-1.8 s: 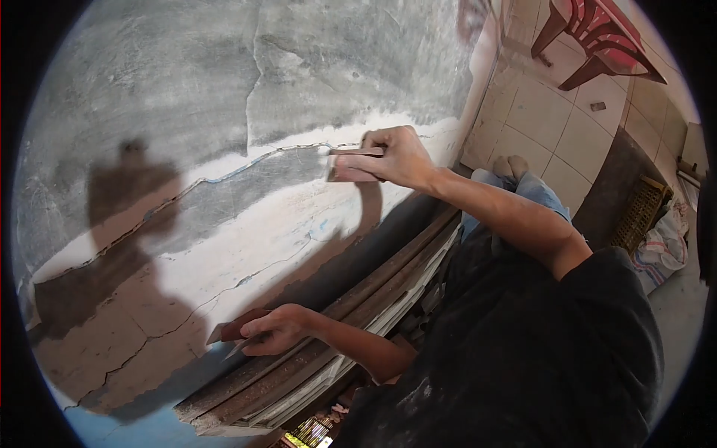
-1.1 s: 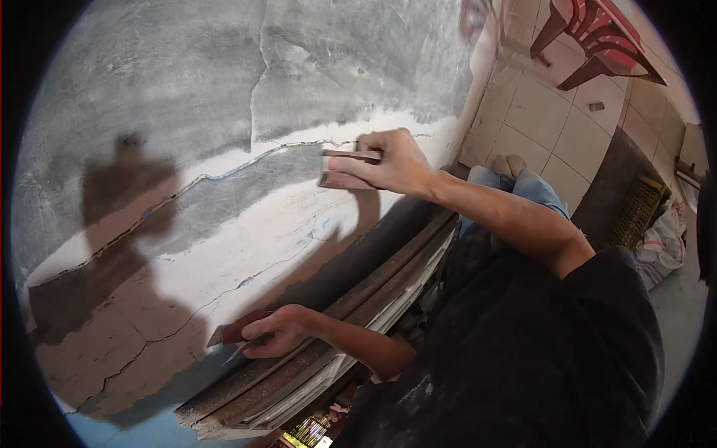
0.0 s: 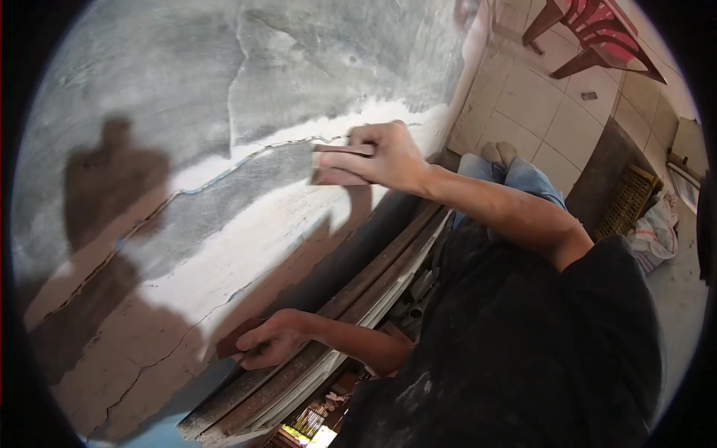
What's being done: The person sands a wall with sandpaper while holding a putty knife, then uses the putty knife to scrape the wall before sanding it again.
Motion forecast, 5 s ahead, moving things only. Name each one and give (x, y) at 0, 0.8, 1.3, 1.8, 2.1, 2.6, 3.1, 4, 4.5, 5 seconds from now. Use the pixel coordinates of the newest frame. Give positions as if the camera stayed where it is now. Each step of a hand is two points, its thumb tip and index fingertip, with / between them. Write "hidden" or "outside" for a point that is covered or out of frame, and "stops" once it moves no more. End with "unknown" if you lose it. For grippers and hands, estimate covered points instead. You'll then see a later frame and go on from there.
curled sandpaper sheet with beige backing: (338, 165) (332, 162) (342, 160) (345, 162) (346, 157) (322, 154) (341, 151) (348, 151) (364, 153) (329, 173)
left hand: (236, 347)/(232, 341) (235, 345)/(235, 339) (236, 337)/(235, 336) (233, 344)/(233, 342) (231, 341)/(232, 340) (231, 340)/(230, 339) (232, 340)/(231, 341) (228, 330)/(226, 334) stops
right hand: (324, 165)/(367, 166) (315, 160)/(352, 161) (336, 160)/(361, 157) (334, 160)/(362, 158) (333, 154)/(359, 151) (314, 153)/(362, 151) (330, 149)/(375, 151) (339, 148)/(371, 149) (354, 149)/(384, 147) (323, 168)/(358, 158)

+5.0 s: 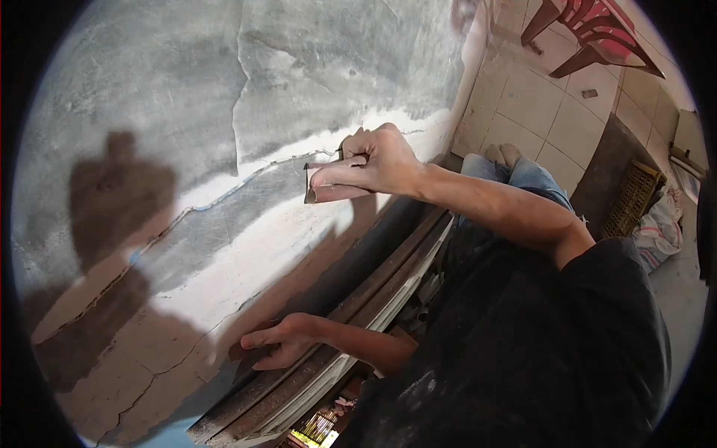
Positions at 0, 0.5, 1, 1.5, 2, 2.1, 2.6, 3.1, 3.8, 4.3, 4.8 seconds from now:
curled sandpaper sheet with beige backing: (333, 184) (367, 168) (337, 176) (346, 166) (354, 172) (336, 180) (332, 175) (349, 164) (345, 164) (339, 163) (353, 161)
right hand: (327, 179)/(361, 168) (352, 174)/(372, 161) (327, 181)/(348, 166) (336, 162)/(368, 161) (339, 171)/(373, 166) (325, 181)/(361, 172) (320, 175)/(354, 169) (333, 162)/(358, 160) (329, 163)/(361, 161) (326, 159)/(350, 154) (337, 157)/(367, 158)

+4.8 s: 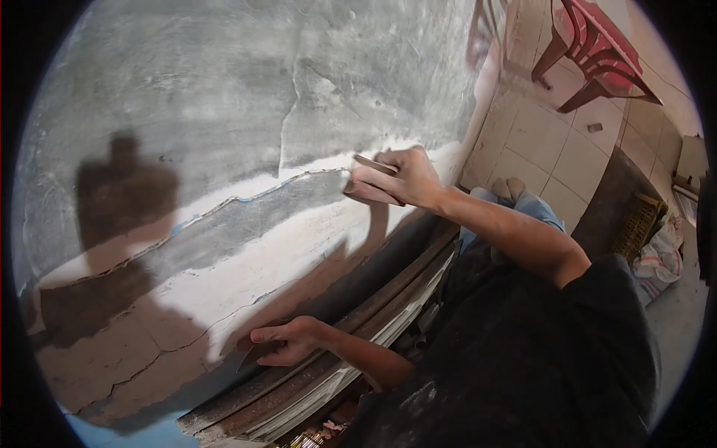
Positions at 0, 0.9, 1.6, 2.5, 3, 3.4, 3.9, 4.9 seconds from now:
curled sandpaper sheet with beige backing: (371, 181) (366, 208) (440, 198) (403, 168) (374, 180) (376, 180) (364, 172) (380, 172)
putty knife: (253, 355) (333, 281) (419, 214) (310, 352) (238, 379) (232, 367) stops
flat brown sandpaper piece: (245, 340) (339, 276) (431, 215) (306, 310) (229, 362) (243, 341) stops
left hand: (249, 336)/(241, 341) (340, 267)/(334, 258) (433, 215)/(428, 207) (320, 298)/(302, 297) (215, 345)/(214, 342) (219, 340)/(219, 336) (221, 338)/(242, 341) (224, 349)/(225, 330)
right hand: (358, 176)/(383, 180) (352, 205)/(379, 202) (447, 202)/(458, 203) (409, 197)/(389, 170) (363, 215)/(351, 191) (364, 211)/(353, 194) (351, 210)/(342, 189) (365, 208)/(357, 189)

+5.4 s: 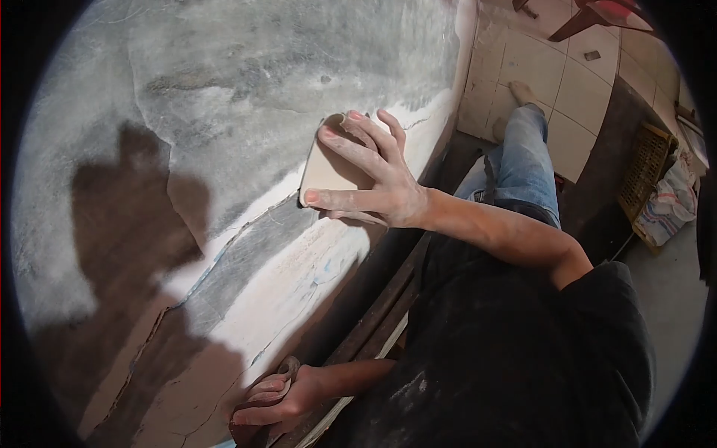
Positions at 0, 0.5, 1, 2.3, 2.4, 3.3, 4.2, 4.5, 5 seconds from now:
curled sandpaper sheet with beige backing: (334, 168) (346, 169) (349, 171) (343, 172) (354, 169) (370, 166) (455, 193) (450, 189) (449, 201)
putty knife: (251, 435) (251, 436) (250, 434) (250, 432) (251, 433) (250, 434) (403, 194) (408, 189) (407, 196)
flat brown sandpaper piece: (255, 405) (254, 405) (252, 405) (255, 403) (255, 403) (254, 403) (426, 198) (424, 190) (423, 198)
left hand: (241, 418)/(236, 394) (229, 414)/(255, 405) (227, 406)/(256, 399) (232, 412)/(263, 404) (232, 409)/(262, 403) (230, 408)/(249, 402) (452, 188)/(459, 196) (440, 189)/(443, 201) (442, 199)/(445, 208)
right hand: (332, 220)/(312, 207) (335, 215)/(317, 203) (340, 221)/(321, 204) (342, 216)/(320, 205) (349, 205)/(331, 195) (371, 194)/(349, 191) (470, 247)/(454, 218) unknown

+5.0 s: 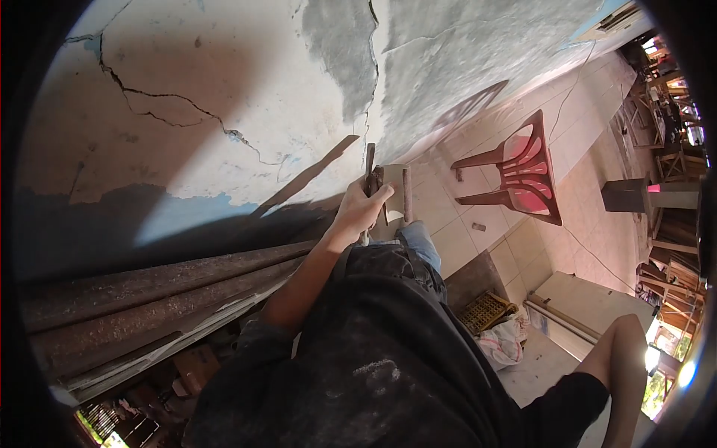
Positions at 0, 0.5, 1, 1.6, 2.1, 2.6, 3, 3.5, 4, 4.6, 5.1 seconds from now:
curled sandpaper sheet with beige backing: (393, 193) (392, 191) (393, 197) (348, 190) (304, 185) (216, 201) (200, 212) (232, 205) (220, 205) (198, 195) (210, 191)
putty knife: (370, 174) (363, 174) (377, 201) (338, 176) (268, 181) (166, 211) (162, 215) (200, 207) (183, 216) (183, 230) (198, 225)
flat brown sandpaper piece: (379, 181) (374, 181) (415, 205) (386, 178) (352, 147) (365, 150) (353, 151) (358, 149) (362, 148) (372, 150) (360, 149)
left hand: (392, 187)/(384, 197) (389, 186)/(384, 195) (400, 200)/(393, 184) (363, 194)/(353, 186) (290, 193)/(297, 166) (188, 192)/(209, 164) (173, 186)/(192, 159) (203, 184)/(231, 176) (192, 179)/(221, 177) (166, 192)/(204, 212) (181, 183)/(217, 209)
right hand: outside outside (420, 208)/(401, 206) (401, 176)/(379, 174) (355, 146)/(355, 146) (366, 144)/(362, 146) (354, 149)/(353, 150) (358, 148)/(356, 147) (363, 148)/(358, 146) (371, 145)/(361, 147) (366, 149)/(359, 149)

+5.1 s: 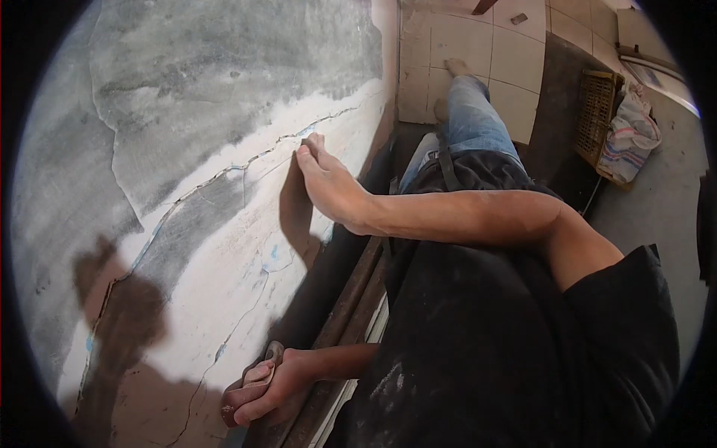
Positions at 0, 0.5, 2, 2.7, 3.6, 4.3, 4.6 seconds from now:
curled sandpaper sheet with beige backing: (245, 395) (245, 394) (242, 394) (245, 392) (241, 397) (358, 231) hidden
putty knife: (258, 419) (258, 416) (254, 415) (257, 419) (252, 433) (341, 249) (444, 126)
flat brown sandpaper piece: (307, 147) (313, 142) (295, 152) (307, 143) (314, 148) (358, 201) (577, 123)
left hand: (232, 420)/(259, 391) (233, 416)/(251, 387) (233, 414)/(251, 387) (233, 416)/(251, 389) (234, 423)/(246, 394) (336, 227)/(339, 222) (473, 132)/(459, 116)
right hand: (306, 149)/(312, 139) (308, 143)/(318, 135) (292, 161)/(303, 137) (301, 152)/(309, 132) (308, 150)/(311, 138) (388, 235)/(338, 177) (591, 165)/(556, 90)

